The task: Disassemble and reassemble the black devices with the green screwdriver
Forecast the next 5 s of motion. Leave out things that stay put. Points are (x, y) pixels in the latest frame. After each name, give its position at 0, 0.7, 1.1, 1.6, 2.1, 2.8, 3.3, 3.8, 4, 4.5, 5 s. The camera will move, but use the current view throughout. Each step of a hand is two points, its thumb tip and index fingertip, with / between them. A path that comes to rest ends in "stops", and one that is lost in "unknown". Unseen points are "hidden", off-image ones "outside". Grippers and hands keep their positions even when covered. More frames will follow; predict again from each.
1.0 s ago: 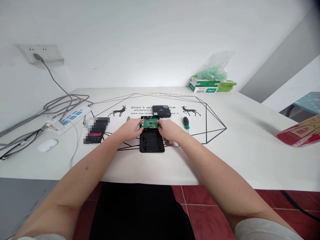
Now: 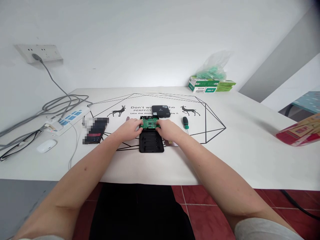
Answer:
silver metal plate with yellow pad: (170, 143) (170, 143) (170, 143) (170, 141) (163, 133) (150, 141) stops
green and black screwdriver: (186, 125) (186, 125) (186, 125) (186, 125) (186, 125) (186, 125) (186, 125) (186, 125) (186, 125) (186, 125) (154, 115)
left hand: (141, 128)/(143, 127) (142, 128)/(143, 131) (144, 130)/(143, 131) (145, 133)/(143, 130) (146, 141)/(143, 130) (144, 145)/(142, 130) (143, 135)/(142, 122) (132, 124)/(134, 125) (133, 124)/(133, 127) (132, 124)/(134, 125) (131, 124)/(136, 123)
right hand: (158, 127)/(157, 128) (157, 128)/(158, 132) (166, 143)/(166, 134) (171, 147)/(170, 138) (164, 140)/(164, 133) (149, 149)/(151, 142) (150, 146)/(152, 141) (156, 141)/(158, 141) (159, 135)/(160, 136) (180, 123)/(184, 121) (157, 111)/(162, 109)

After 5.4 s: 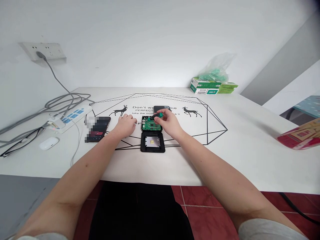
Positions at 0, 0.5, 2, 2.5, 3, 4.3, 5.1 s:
green and black screwdriver: (155, 117) (156, 117) (161, 113) (160, 115) (153, 120) stops
left hand: (134, 124)/(136, 124) (135, 124)/(138, 124) (142, 122)/(141, 125) (146, 129)/(145, 131) (147, 137)/(146, 140) (143, 137)/(145, 140) (144, 135)/(145, 138)
right hand: (154, 118)/(157, 114) (154, 117)/(157, 113) (163, 107)/(167, 107) (162, 110)/(163, 100) (153, 120)/(148, 107) (151, 120)/(155, 109) (154, 120)/(151, 108)

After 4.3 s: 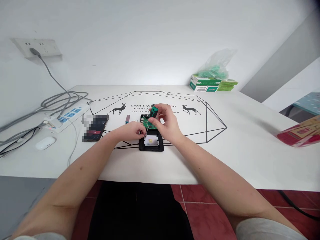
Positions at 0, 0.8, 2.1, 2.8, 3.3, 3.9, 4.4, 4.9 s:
left hand: (141, 136)/(144, 138) (142, 134)/(143, 137) (131, 122)/(135, 121) stops
right hand: (149, 119)/(153, 107) (152, 118)/(148, 106) (150, 118)/(155, 109) (149, 119)/(149, 107) (156, 115)/(151, 107) (149, 119)/(155, 110) (152, 118)/(149, 108) (151, 117)/(153, 110)

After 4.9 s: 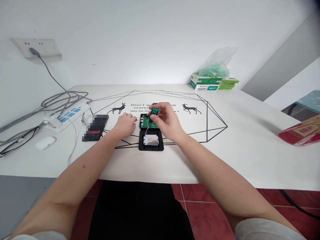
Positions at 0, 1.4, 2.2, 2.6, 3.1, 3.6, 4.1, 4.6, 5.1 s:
green and black screwdriver: (152, 117) (150, 118) (148, 118) (148, 119) (148, 122) (154, 113) (147, 117) (150, 115) (157, 111)
left hand: (133, 124)/(136, 122) (133, 123)/(136, 122) (133, 123)/(137, 123) (133, 124)/(137, 123) (133, 123)/(136, 124) (132, 122)/(136, 121) (130, 122)/(136, 121) (133, 123)/(137, 121) (141, 121)/(141, 121)
right hand: (151, 116)/(153, 109) (151, 116)/(152, 112) (149, 117)/(146, 108) (151, 117)/(148, 111) (146, 121)/(148, 114) (152, 114)/(157, 102) (150, 119)/(149, 112) (153, 116)/(153, 109) (161, 109)/(165, 100)

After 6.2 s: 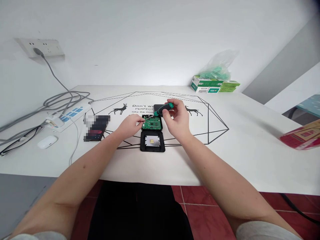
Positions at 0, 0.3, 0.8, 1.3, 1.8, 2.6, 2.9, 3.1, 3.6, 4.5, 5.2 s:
green and black screwdriver: (159, 111) (160, 111) (160, 112) (160, 112) (150, 122) (149, 127) stops
left hand: (142, 122)/(145, 124) (146, 124)/(146, 128) (146, 129)/(148, 125) (146, 128)/(146, 130) (145, 145)/(147, 146) (144, 145)/(147, 146) (144, 145)/(146, 146) (144, 144)/(148, 142) (145, 145)/(151, 129) (142, 143)/(146, 122) (139, 136)/(136, 120)
right hand: (163, 111)/(166, 102) (164, 110)/(165, 99) (165, 110)/(167, 99) (163, 110)/(166, 98) (153, 121)/(148, 107) (154, 123)/(145, 115) (150, 124)/(145, 115) (149, 126)/(147, 115) (154, 122)/(146, 114) (150, 123)/(154, 116) (151, 125)/(147, 116)

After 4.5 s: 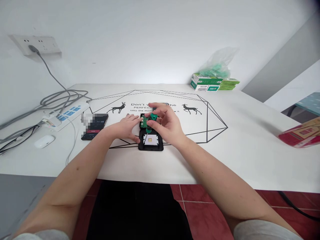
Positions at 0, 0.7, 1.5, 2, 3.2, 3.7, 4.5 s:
left hand: (141, 142)/(144, 121) (138, 135)/(135, 118) (138, 135)/(135, 121) (137, 134)/(135, 121) (130, 122)/(133, 123) (131, 123)/(131, 126) (133, 122)/(133, 126)
right hand: (148, 122)/(152, 115) (148, 124)/(145, 114) (146, 123)/(152, 115) (150, 120)/(145, 112) (149, 122)/(147, 113) (149, 120)/(145, 113) (144, 123)/(149, 114)

